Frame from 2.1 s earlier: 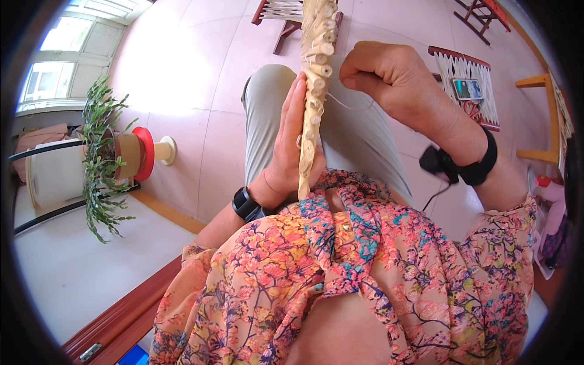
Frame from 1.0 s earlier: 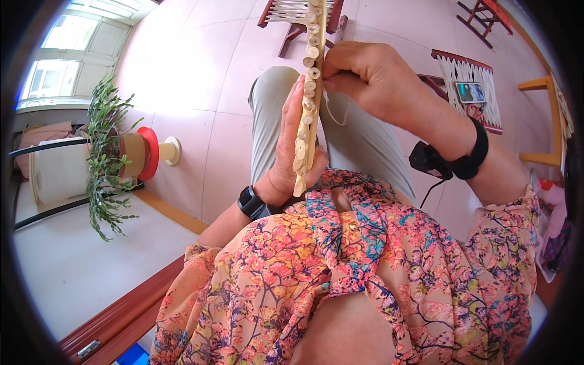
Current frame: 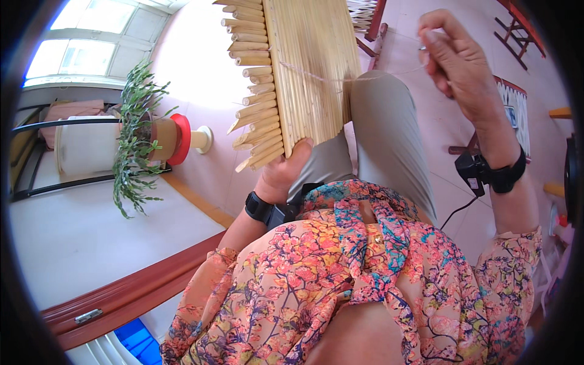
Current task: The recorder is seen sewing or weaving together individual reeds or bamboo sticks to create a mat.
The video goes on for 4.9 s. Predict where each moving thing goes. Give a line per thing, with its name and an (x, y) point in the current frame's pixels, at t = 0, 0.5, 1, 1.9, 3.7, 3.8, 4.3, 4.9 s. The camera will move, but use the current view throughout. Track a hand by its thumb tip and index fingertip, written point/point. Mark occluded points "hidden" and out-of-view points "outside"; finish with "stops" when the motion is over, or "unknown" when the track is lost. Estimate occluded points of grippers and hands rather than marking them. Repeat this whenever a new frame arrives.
woven reed mat: (303, 66) (300, 70) (289, 67) (271, 100) (279, 96) (279, 96) (280, 94) (291, 91)
sewing needle with thread: (422, 49) (315, 71) (296, 70) (264, 110) hidden (274, 100) (276, 100) (287, 100)
left hand: (307, 140)/(302, 122) (304, 152)/(305, 142) (299, 156)/(295, 137) (274, 191)/(270, 158) (285, 187)/(279, 154) (285, 187)/(279, 154) (289, 181)/(283, 154) (300, 180)/(294, 161)
right hand: (424, 32)/(416, 32) (323, 69)/(317, 67) (312, 64)/(309, 61) (282, 109)/(280, 104) unknown

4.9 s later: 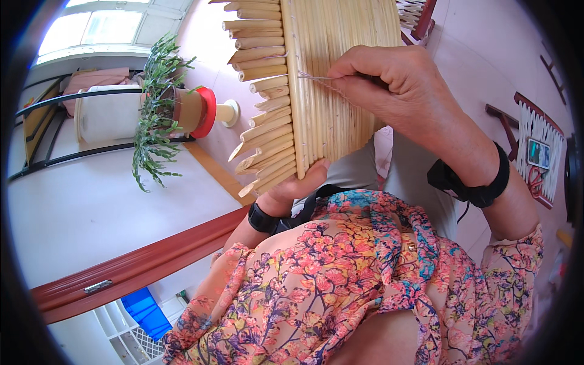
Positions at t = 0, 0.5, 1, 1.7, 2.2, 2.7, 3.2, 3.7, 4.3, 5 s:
woven reed mat: (319, 64) (332, 59) (366, 67) (400, 43) (373, 46) (379, 46) (402, 52) hidden hidden (411, 52)
sewing needle with thread: (317, 78) (327, 75) (394, 75) hidden hidden hidden hidden hidden hidden hidden
left hand: (323, 164)/(318, 142) (332, 160)/(330, 141) (389, 171)/(380, 91) (406, 186)/(403, 97) (389, 183)/(379, 95) (392, 190)/(383, 93) (408, 191)/(406, 99) unknown
right hand: (344, 80)/(341, 73) (358, 74)/(350, 68) (427, 84)/(417, 78) (464, 121)/(457, 105) (446, 112)/(431, 87) (454, 110)/(439, 93) (472, 122)/(458, 100) (471, 126)/(458, 98) (465, 124)/(451, 99) (474, 120)/(461, 96)

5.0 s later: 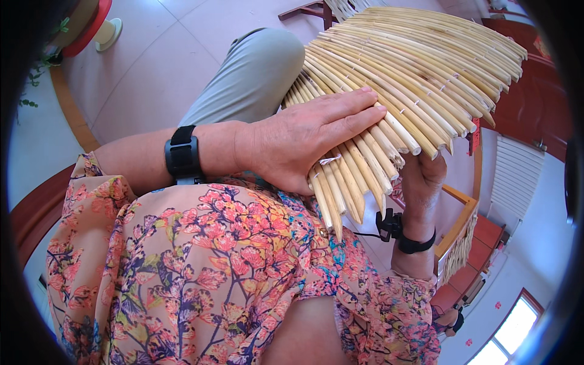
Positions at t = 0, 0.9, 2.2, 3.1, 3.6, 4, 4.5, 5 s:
woven reed mat: (403, 75) hidden (419, 84) (383, 91) (368, 74) (367, 77) (364, 80) (358, 80)
right hand: (403, 142)/(404, 122) (400, 144)/(403, 128) (425, 145)/(421, 124) (393, 160)/(387, 144) (384, 151)/(379, 134) stops

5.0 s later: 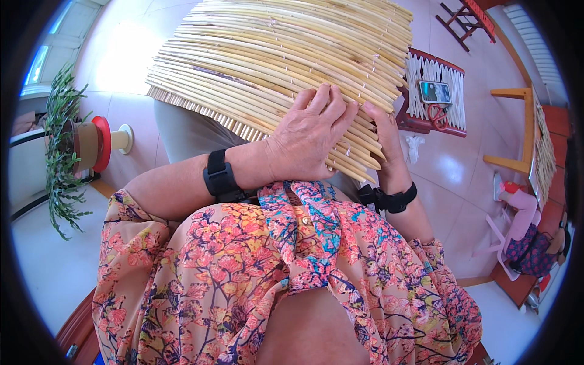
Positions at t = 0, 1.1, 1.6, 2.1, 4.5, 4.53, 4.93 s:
woven reed mat: (292, 61) (298, 57) (297, 53) stops
left hand: (332, 161)/(358, 100) (353, 115)/(354, 111) stops
right hand: (368, 102)/(356, 87) (365, 111)/(359, 94) (366, 110)/(359, 96) (366, 112)/(360, 95) (365, 116)/(361, 101) stops

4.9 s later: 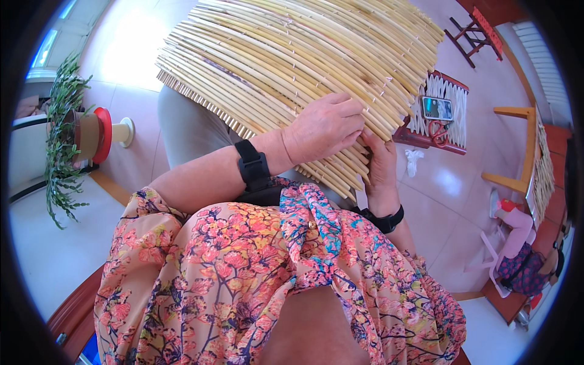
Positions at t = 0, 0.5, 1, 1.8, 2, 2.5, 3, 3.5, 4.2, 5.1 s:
woven reed mat: (304, 61) (304, 59) (291, 64) (275, 67) (272, 68) (273, 70) (273, 70) (274, 70) (272, 73) (277, 64)
sewing needle with thread: hidden hidden hidden hidden (353, 106) (337, 111) (337, 114) (337, 115) (336, 114) (422, 81)
left hand: (357, 131)/(356, 127) (354, 135)/(353, 132) (356, 109)/(354, 104) (337, 102)/(345, 92) (337, 99)/(344, 91) (331, 100)/(334, 92) (330, 104)/(331, 99) (330, 105)/(333, 98) (326, 108)/(330, 100) (326, 98)/(332, 93)
right hand: (367, 128)/(364, 113) (366, 130)/(363, 115) (367, 109)/(358, 95) (359, 119)/(363, 103) (358, 114)/(358, 110) (344, 120)/(346, 119) (340, 119)/(345, 118) (344, 123)/(347, 117) (340, 121)/(344, 120) (456, 88)/(445, 74)

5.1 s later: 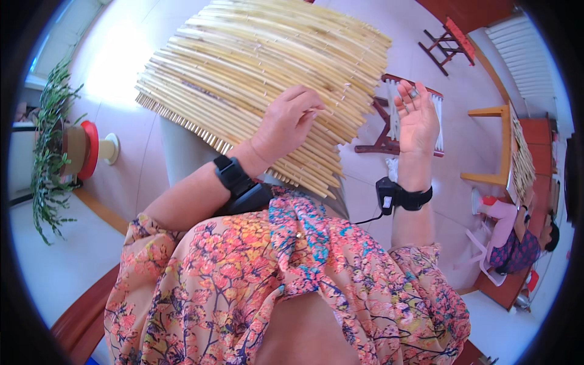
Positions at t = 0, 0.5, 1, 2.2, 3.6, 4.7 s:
woven reed mat: (269, 78) (280, 78) (271, 80) (225, 91) (223, 76) (226, 75)
left hand: (313, 108)/(320, 103) (308, 108)/(312, 98) (249, 121)/(227, 81) (225, 156)/(218, 129) (223, 119)/(242, 113) (232, 125)/(242, 115)
right hand: (429, 91)/(418, 81) (430, 96)/(409, 79) (404, 90)/(394, 85) (281, 121)/(273, 99) (217, 110)/(217, 108) (227, 116)/(229, 110)

